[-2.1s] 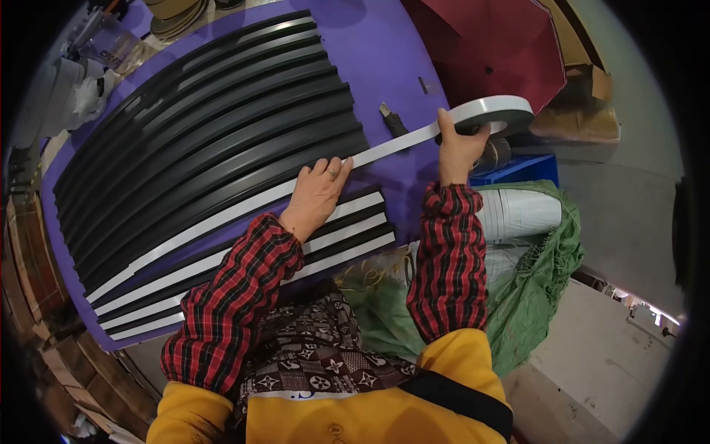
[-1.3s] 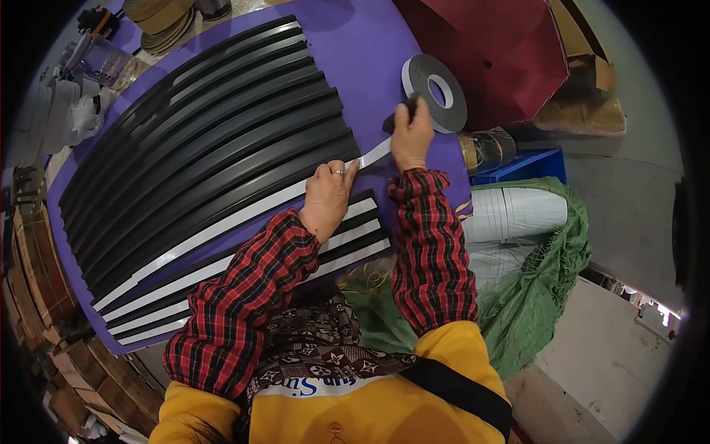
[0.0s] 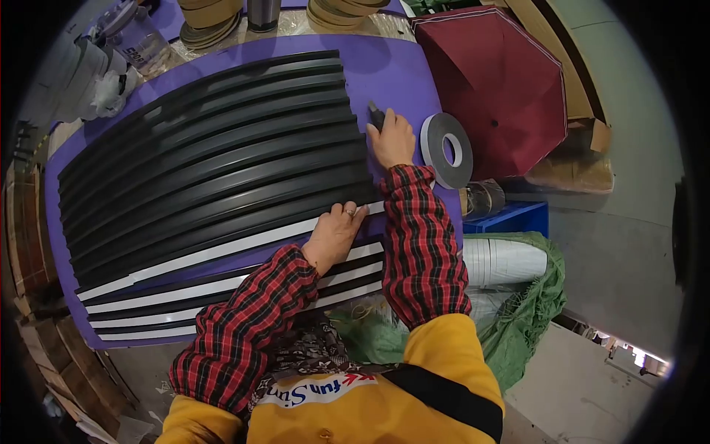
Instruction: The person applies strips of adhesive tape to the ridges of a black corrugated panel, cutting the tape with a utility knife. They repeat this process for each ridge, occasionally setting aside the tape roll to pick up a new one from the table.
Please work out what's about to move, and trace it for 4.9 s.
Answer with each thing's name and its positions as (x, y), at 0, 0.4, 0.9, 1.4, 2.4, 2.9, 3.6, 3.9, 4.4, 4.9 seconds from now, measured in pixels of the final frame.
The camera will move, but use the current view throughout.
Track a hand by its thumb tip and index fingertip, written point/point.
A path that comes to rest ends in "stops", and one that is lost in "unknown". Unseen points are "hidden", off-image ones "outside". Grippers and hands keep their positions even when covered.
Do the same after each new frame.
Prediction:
roll of gray foam tape with white backing: (447, 150) (506, 153) (502, 246) (525, 174) (437, 146) (437, 146) (443, 142) (542, 200) (171, 234) (276, 259)
black utility knife: (376, 117) (378, 124) (378, 124) (378, 124) (402, 170) (385, 225) (371, 118) stops
long black plastic strip: (224, 248) (224, 248) (224, 248) (224, 248) (224, 248) (224, 248) (224, 248) (224, 248) (212, 252) (214, 261)
left hand: (346, 231)/(365, 206) (350, 225)/(370, 205) (358, 221)/(360, 207) (350, 224)/(366, 202) (348, 233)/(368, 208) (350, 224)/(367, 204) (348, 226)/(372, 208) (324, 233)/(336, 214) (159, 267)/(156, 258) (90, 300)/(93, 296)
right hand: (371, 129)/(390, 118) (460, 154)/(487, 148) (427, 213)/(475, 212) (475, 166)/(504, 169) (403, 179)/(408, 163) (387, 236)/(394, 229) (419, 153)/(441, 145) (569, 234)/(562, 192) (218, 259)/(221, 193) (298, 265)/(305, 227)

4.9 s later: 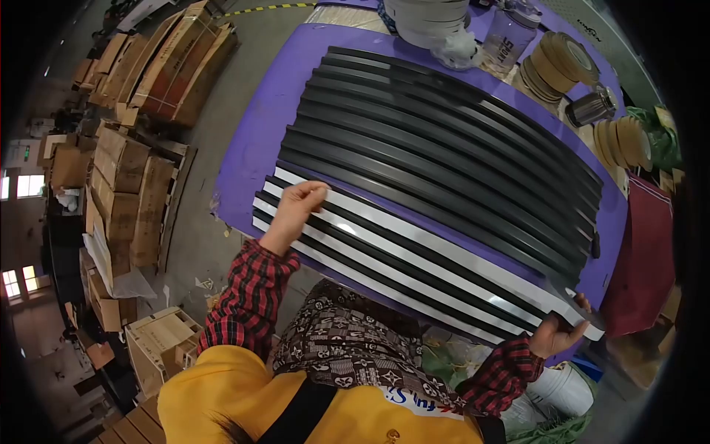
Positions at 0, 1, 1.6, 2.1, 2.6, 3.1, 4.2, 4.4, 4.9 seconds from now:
roll of gray foam tape with white backing: (575, 307) (542, 252) (593, 289) (610, 304) (614, 287) (614, 287) (633, 315) (637, 304) (552, 207)
black utility knife: (596, 244) (596, 244) (596, 244) (596, 244) (598, 244) (572, 301) (596, 223) stops
left hand: (323, 190)/(327, 189) (282, 148)/(280, 148) (491, 257)/(505, 246) (491, 256)/(508, 246) (534, 272)/(545, 264) (566, 288)/(576, 285) (567, 287)/(575, 284) (556, 256)/(552, 254) (467, 199)/(479, 198)
right hand: (582, 318)/(586, 299) (495, 242)/(522, 249) (603, 306)/(599, 285) (586, 289)/(599, 294) (602, 254)/(618, 251) (576, 305)/(583, 299) (640, 314)/(638, 304) (643, 326)/(645, 298) (544, 225)/(554, 195)

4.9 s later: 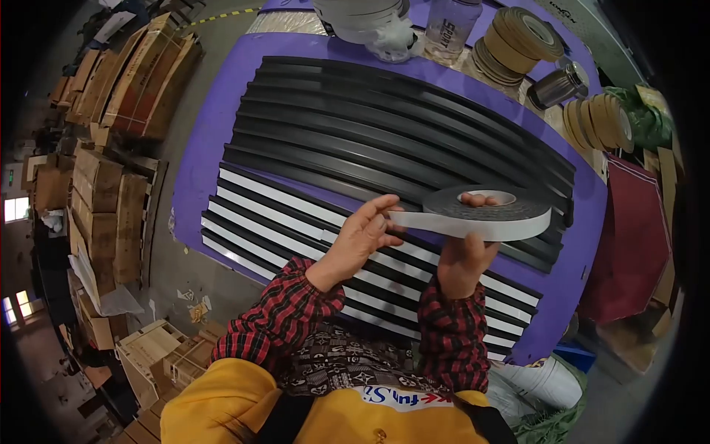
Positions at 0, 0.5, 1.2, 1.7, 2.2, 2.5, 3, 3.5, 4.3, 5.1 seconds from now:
roll of gray foam tape with white backing: (487, 211) (536, 255) (521, 244) (533, 236) (591, 288) (592, 271) (594, 265) (594, 265) (583, 261) (501, 193)
black utility knife: (569, 211) (569, 211) (569, 211) (569, 211) (569, 211) (569, 211) (590, 237) (552, 275) (571, 213) (571, 213)
left hand: (380, 210)/(399, 206) (218, 158)/(220, 160) (226, 152)/(225, 153) (461, 250)/(470, 239) (462, 246)/(484, 234) (461, 243)/(482, 232) (543, 273)/(555, 267) (542, 273)/(554, 267) (542, 273)/(552, 269) (419, 185)/(428, 188)
right hand: (474, 235)/(492, 196) (509, 242)/(529, 241) (470, 228)/(499, 231) (508, 238)/(523, 224) (565, 272)/(581, 279) (564, 264)/(585, 265) (597, 234)/(593, 230) (549, 279)/(556, 276) (566, 259)/(583, 262) (483, 208)/(499, 178)

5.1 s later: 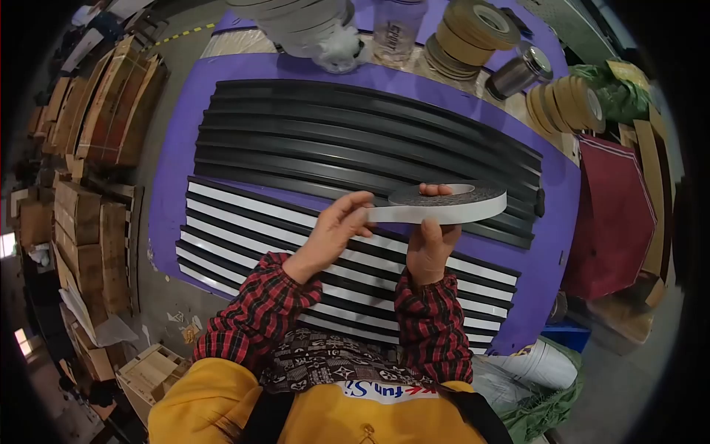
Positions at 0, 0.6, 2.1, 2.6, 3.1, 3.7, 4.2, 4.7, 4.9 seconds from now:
roll of gray foam tape with white backing: (448, 202) (517, 238) (576, 258) (570, 245) (573, 246) (573, 246) (568, 246) (548, 235) (493, 204)
black utility knife: (540, 201) (540, 201) (540, 201) (540, 201) (555, 248) (556, 216) (542, 186) stops
long black plastic strip: (363, 196) (363, 196) (363, 196) (363, 196) (363, 196) (363, 196) (363, 196) (358, 209) (352, 218)
left hand: (362, 204)/(373, 205) (193, 165)/(192, 167) (454, 233)/(472, 222) (493, 238)/(504, 228) (510, 244)/(520, 238) (509, 243)/(521, 238) (510, 243)/(522, 237) (379, 194)/(373, 195) (389, 189)/(393, 187)
right hand: (426, 221)/(445, 186) (478, 221)/(505, 221) (550, 243)/(564, 248) (558, 223)/(577, 220) (555, 249)/(562, 240) (552, 218)/(560, 210) (554, 233)/(569, 235) (539, 246)/(554, 220) (454, 210)/(487, 184)

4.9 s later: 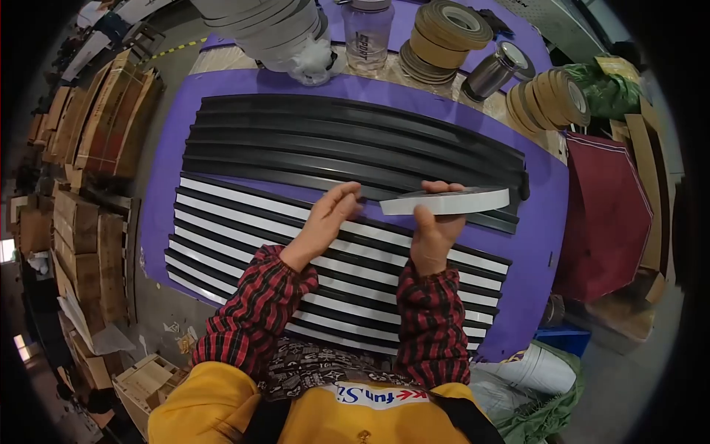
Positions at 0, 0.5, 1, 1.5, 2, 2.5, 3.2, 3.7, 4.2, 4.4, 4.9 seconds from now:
roll of gray foam tape with white backing: (453, 201) (486, 223) (469, 204) (466, 205) (538, 236) (555, 236) (554, 218) (554, 218) (553, 216) (559, 218) (520, 204)
black utility knife: (524, 184) (524, 184) (524, 184) (524, 184) (524, 184) (524, 184) (536, 228) (513, 237) (527, 174) stops
long black plastic strip: (349, 184) (349, 184) (349, 184) (349, 184) (349, 184) (349, 184) (349, 184) (349, 184) (349, 184) (349, 184) (340, 208)
left hand: (351, 194)/(359, 192) (175, 174)/(178, 169) (186, 162)/(186, 162) (185, 162)/(182, 162) (415, 217)/(424, 201) (412, 217)/(430, 202) (496, 230)/(507, 221) (494, 228)/(504, 221) (493, 226)/(507, 222) (495, 227)/(507, 221) (346, 182)/(342, 181)
right hand: (413, 210)/(450, 183) (477, 217)/(488, 209) (418, 203)/(440, 197) (417, 202)/(442, 205) (552, 235)/(548, 227) (525, 227)/(545, 229) (530, 227)/(542, 223) (512, 247)/(520, 237) (535, 198)/(561, 196) (542, 215)/(559, 220) (525, 221)/(526, 193)

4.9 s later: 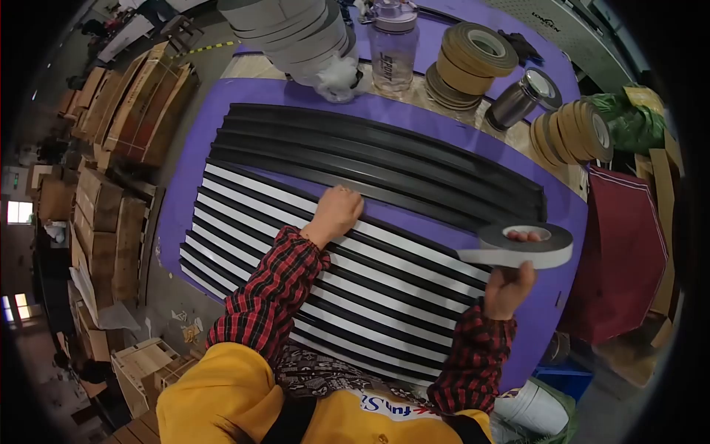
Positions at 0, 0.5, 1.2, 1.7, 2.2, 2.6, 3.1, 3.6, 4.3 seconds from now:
roll of gray foam tape with white backing: (525, 244) (466, 221) (485, 208) (482, 204) (586, 271) (567, 249) (566, 232) stops
black utility knife: (544, 206) (544, 206) (544, 206) (544, 206) (544, 206) (544, 206) (549, 204) (559, 231) (554, 224)
left hand: (359, 203)/(355, 201) (237, 177)/(244, 176) (214, 150)/(214, 150) (224, 142)/(217, 142) (431, 221)/(445, 209) (430, 222)/(448, 212) (509, 246)/(519, 240) stops
right hand: (526, 263)/(533, 233) (491, 246)/(488, 219) (434, 206)/(458, 209) (430, 208)/(458, 203) (565, 249)/(571, 255) (537, 245)/(557, 246) (539, 212)/(552, 206) (553, 235)/(561, 229) (546, 228)/(555, 221)

